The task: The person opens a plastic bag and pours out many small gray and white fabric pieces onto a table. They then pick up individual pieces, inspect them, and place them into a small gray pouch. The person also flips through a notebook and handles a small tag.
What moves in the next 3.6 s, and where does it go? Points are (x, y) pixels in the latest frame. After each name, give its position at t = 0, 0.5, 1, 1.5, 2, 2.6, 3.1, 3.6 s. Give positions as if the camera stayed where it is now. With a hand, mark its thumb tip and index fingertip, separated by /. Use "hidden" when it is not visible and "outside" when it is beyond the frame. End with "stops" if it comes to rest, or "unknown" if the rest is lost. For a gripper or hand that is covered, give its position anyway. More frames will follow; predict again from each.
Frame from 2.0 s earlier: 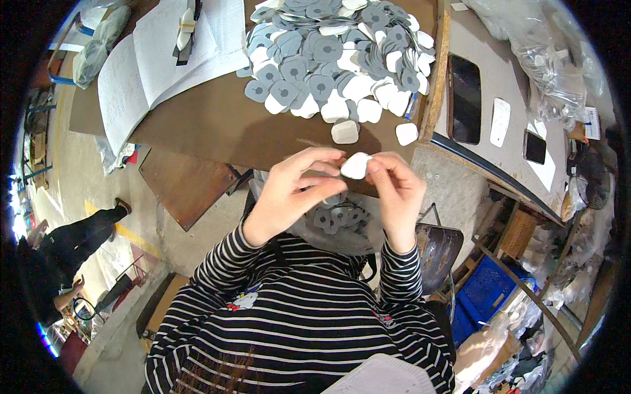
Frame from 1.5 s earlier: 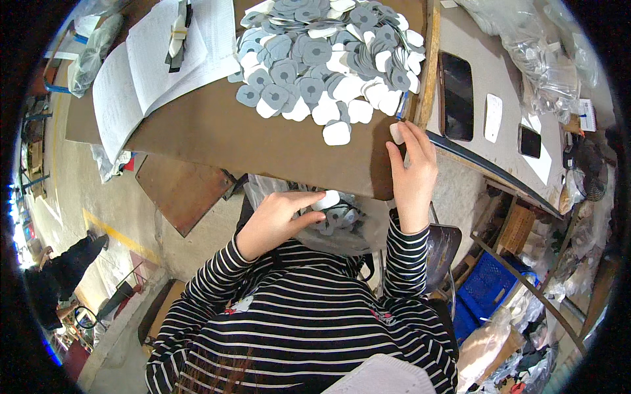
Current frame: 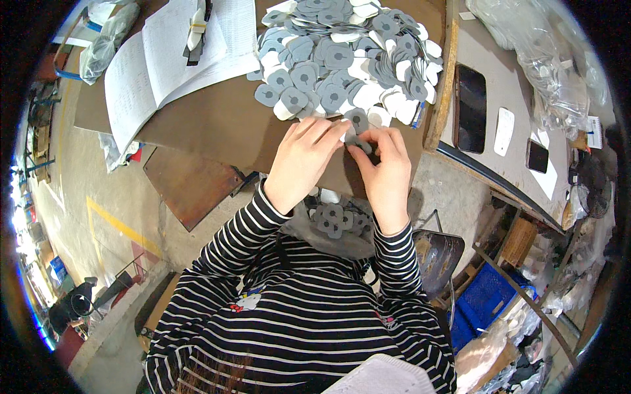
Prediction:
gray and white fabric piece: (361, 145) (365, 206) hidden hidden hidden hidden hidden hidden
gray and white fabric piece: (346, 133) (336, 186) hidden hidden hidden hidden hidden hidden
small bunch of gray and white fabric pieces: hidden hidden (305, 106) (292, 116) (291, 118) (311, 160) (293, 164) (307, 170)
left hand: (338, 150)/(347, 125) (324, 190)/(332, 174) (307, 122)/(305, 95) (280, 117)/(282, 103) (277, 116)/(285, 104) (311, 162)/(314, 144) (288, 163)/(294, 145) (314, 178)/(322, 151)
right hand: (358, 151)/(366, 137) (361, 204)/(368, 195) (352, 211)/(351, 195) (325, 149)/(331, 121) (339, 145)/(342, 140) (326, 157)/(332, 146) (334, 199)/(331, 188) (356, 170)/(355, 156)

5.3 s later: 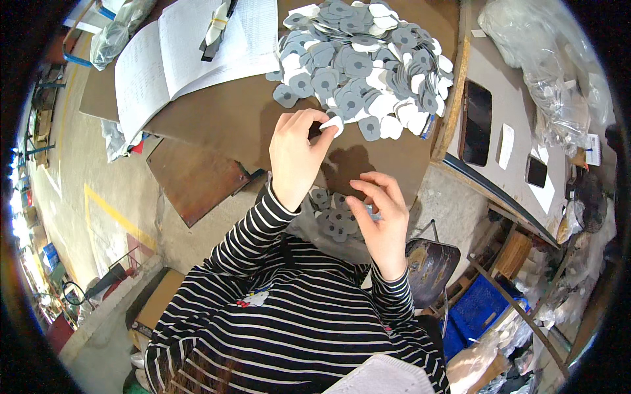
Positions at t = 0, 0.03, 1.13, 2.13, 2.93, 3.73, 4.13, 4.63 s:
stack of gray and white fabric pieces: hidden hidden hidden hidden (425, 69) (348, 156) (331, 198) (296, 202)
left hand: (327, 127)/(320, 123) (329, 129)/(322, 125) (268, 201)/(286, 191) (298, 169)/(303, 141) (353, 173)/(369, 146) (357, 153)/(369, 131) (338, 204)/(350, 185) (307, 203)/(317, 183)
right hand: (349, 202)/(355, 184) (351, 198)/(357, 180) (378, 235)/(382, 217) (379, 161)/(383, 134) (428, 72)/(431, 58) (368, 171)/(386, 120) (369, 190)/(375, 174) (356, 208)/(362, 193)

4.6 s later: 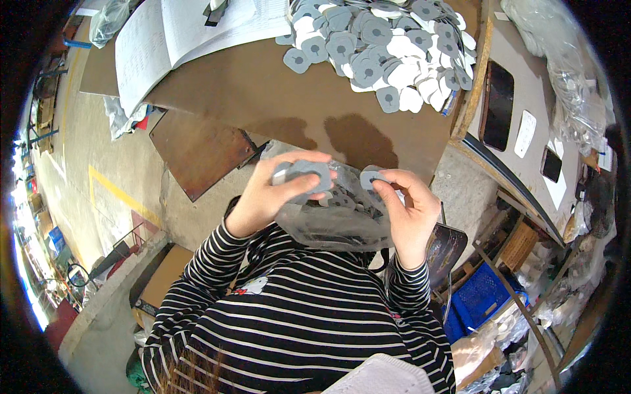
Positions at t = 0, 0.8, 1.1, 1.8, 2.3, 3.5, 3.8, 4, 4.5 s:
stack of gray and white fabric pieces: (304, 179) (314, 181) (288, 161) (308, 182) (311, 188) (313, 178) (308, 178) (296, 172) (295, 174)
left hand: (316, 181)/(327, 159) (330, 188)/(337, 175) (302, 163)/(311, 145) (315, 177)/(327, 168) (320, 186)/(337, 162) (318, 182)/(328, 174) (318, 179)/(325, 173) (299, 168)/(309, 157) (300, 169)/(316, 146)
right hand: (369, 188)/(376, 172) (353, 189)/(354, 174) (343, 198)/(343, 180) (353, 182)/(355, 170) (354, 175)/(354, 168) (344, 174)/(346, 163) (340, 182)/(343, 170) (345, 183)/(348, 167) (346, 182)/(348, 174)

